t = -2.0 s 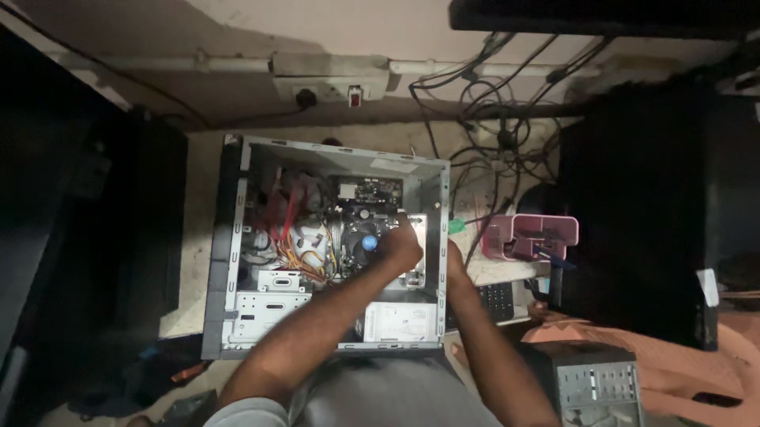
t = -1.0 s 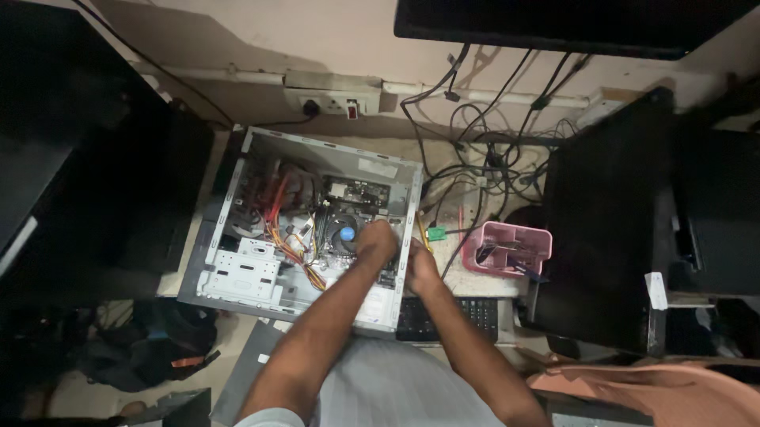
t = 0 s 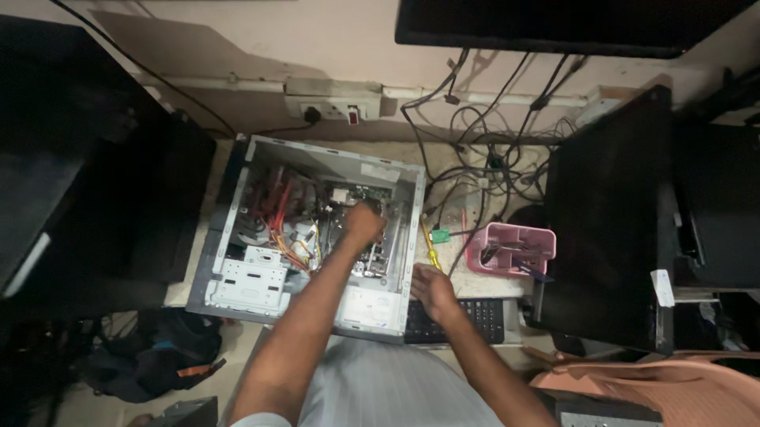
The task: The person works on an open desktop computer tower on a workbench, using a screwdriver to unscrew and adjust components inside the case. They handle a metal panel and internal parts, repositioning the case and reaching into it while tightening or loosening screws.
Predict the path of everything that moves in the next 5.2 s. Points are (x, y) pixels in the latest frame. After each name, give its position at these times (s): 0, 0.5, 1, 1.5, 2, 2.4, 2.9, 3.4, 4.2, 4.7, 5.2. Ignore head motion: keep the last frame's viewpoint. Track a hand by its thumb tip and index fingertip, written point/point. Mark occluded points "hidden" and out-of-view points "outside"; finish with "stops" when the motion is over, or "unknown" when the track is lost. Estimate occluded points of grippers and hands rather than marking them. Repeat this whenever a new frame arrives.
silver metal I/O shield plate: (387, 240) (391, 229) (390, 215) (398, 213) (382, 215) (392, 219) (386, 232) (403, 214) (396, 233) (379, 224) (378, 243)
left hand: (385, 221)/(383, 230) (380, 222)/(390, 216) (371, 227)/(381, 207) (388, 227)/(391, 220) (371, 221)/(375, 214) (377, 219)/(380, 210) (376, 225)/(379, 214) (350, 191)/(359, 199) (375, 228)/(387, 226) (382, 244)/(382, 236) (383, 247)/(372, 250)
right hand: (421, 266)/(409, 260) (436, 235)/(431, 232) (380, 249)/(395, 225) (392, 247)/(406, 213) (375, 253)/(393, 234) (381, 254)/(382, 260) (405, 252)/(416, 218) (391, 248)/(409, 228) (408, 237)/(398, 208) (405, 238)/(419, 201) (417, 248)/(426, 224)

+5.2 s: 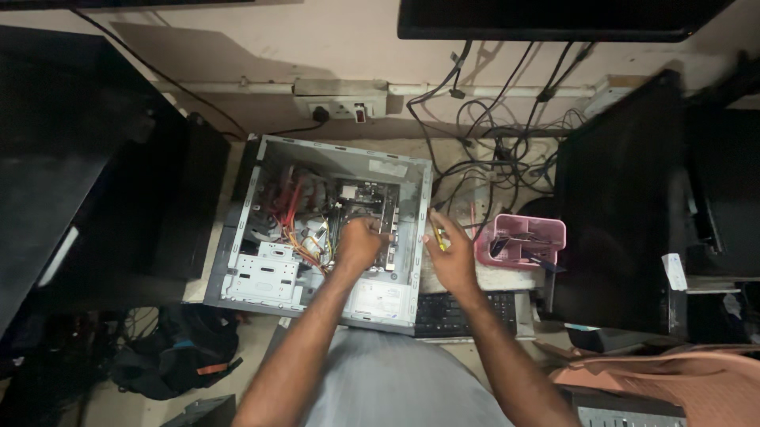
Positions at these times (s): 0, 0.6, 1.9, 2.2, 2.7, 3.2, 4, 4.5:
silver metal I/O shield plate: (386, 234) (391, 227) (376, 236) (374, 228) (402, 243) (407, 245) (400, 241) (400, 240)
left hand: (391, 238)/(381, 241) (394, 235)/(391, 234) (384, 224)/(395, 223) (372, 199)/(389, 220) (401, 206)/(406, 226) (418, 224)/(419, 226) (405, 232)/(413, 219) (401, 234)/(404, 227)
right hand: (424, 237)/(432, 213) (426, 240)/(430, 221) (387, 251)/(387, 240) (411, 242)/(411, 232) (432, 241)/(431, 236) (428, 252)/(428, 248) (409, 229)/(394, 235) (403, 228)/(391, 232)

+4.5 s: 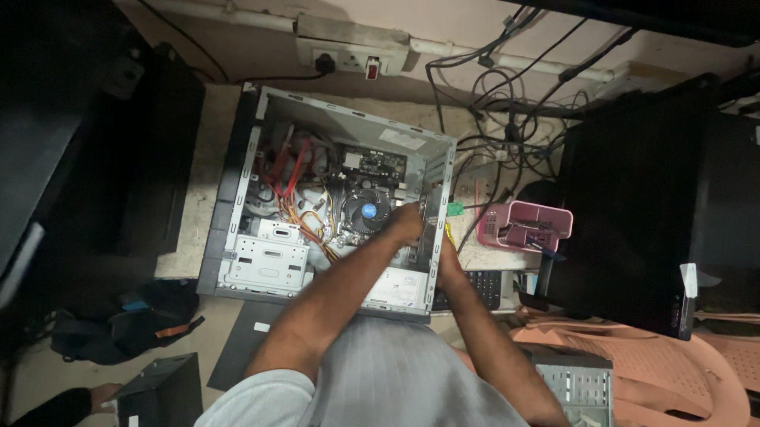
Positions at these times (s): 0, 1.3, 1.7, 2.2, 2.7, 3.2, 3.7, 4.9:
silver metal I/O shield plate: (424, 228) (423, 231) (424, 232) (422, 227) (434, 210) (491, 231) (471, 227) (467, 236)
left hand: (427, 222)/(427, 213) (430, 221)/(418, 211) (427, 223)/(423, 218) (417, 213)/(414, 216) (428, 207)/(431, 207) (486, 224)/(486, 213) (472, 212)/(464, 203) (460, 212)/(462, 222)
right hand: (435, 218)/(419, 221) (439, 220)/(423, 224) (449, 220)/(426, 219) (448, 217)/(422, 221) (479, 223)/(470, 215) (490, 250)/(486, 239) (480, 240)/(479, 219) (467, 240)/(466, 221)

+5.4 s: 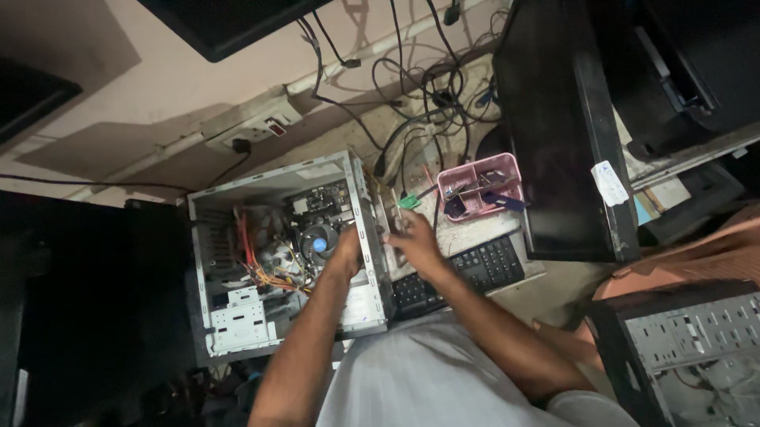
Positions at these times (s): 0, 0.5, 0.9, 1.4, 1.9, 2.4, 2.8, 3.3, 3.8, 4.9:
silver metal I/O shield plate: (389, 229) (396, 220) (388, 222) (361, 227) (357, 229) (357, 224) (353, 231) (336, 243) (321, 245) (333, 248)
left hand: (368, 221)/(379, 227) (363, 218)/(374, 225) (362, 220)/(372, 226) (361, 221)/(371, 221) (362, 223)/(372, 222) (361, 220)/(365, 219) (346, 215)/(351, 217) (310, 216)/(325, 223) (298, 238)/(315, 214) (325, 220)/(324, 193)
right hand: (385, 239)/(389, 212) (392, 224)/(396, 206) (388, 220)/(390, 203) (366, 233)/(366, 204) (361, 232)/(360, 207) (360, 232)/(362, 210) (358, 236)/(358, 221) (342, 243)/(338, 229) (328, 243)/(320, 232) (364, 236)/(363, 222)

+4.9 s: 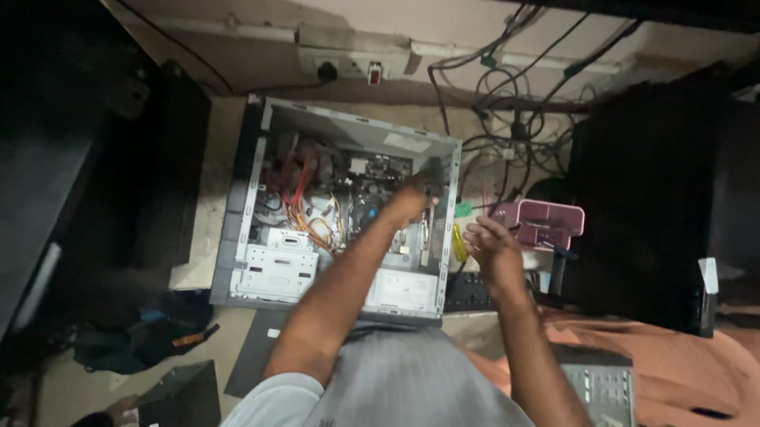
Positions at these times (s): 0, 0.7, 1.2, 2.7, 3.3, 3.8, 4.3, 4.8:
left hand: (438, 201)/(438, 173) (436, 210)/(444, 205) (432, 212)/(443, 203) (424, 218)/(434, 200) (427, 217)/(434, 204) (434, 227)/(440, 200) (463, 217)/(462, 225) (470, 216)/(476, 232)
right hand: (487, 235)/(481, 220) (451, 218)/(429, 220) (455, 217)/(428, 222) (435, 211)/(422, 211) (440, 212)/(427, 206) (439, 214)/(424, 211) (452, 230)/(438, 226) (466, 253)/(455, 241)

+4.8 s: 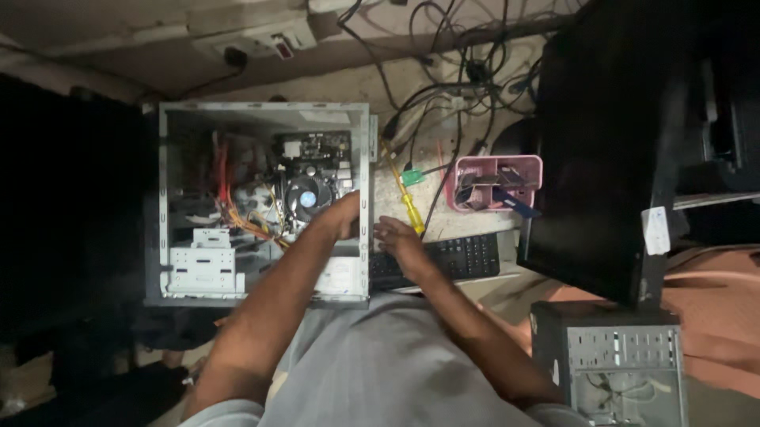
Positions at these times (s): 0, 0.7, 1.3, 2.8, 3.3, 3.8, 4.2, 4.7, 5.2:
left hand: (381, 190)/(391, 206) (376, 194)/(383, 211) (385, 199)/(384, 205) (343, 173)/(356, 169) (344, 177)/(353, 178) (342, 170)/(359, 172) (344, 173)/(362, 176) (341, 191)/(346, 177) (345, 210)/(347, 216)
right hand: (381, 231)/(378, 217) (375, 228)/(375, 205) (395, 164)/(385, 159) (348, 163)/(328, 178) (332, 168)/(320, 175) (337, 198)/(327, 195) (338, 196)/(326, 201) (337, 200)/(323, 204) (347, 223)/(336, 219)

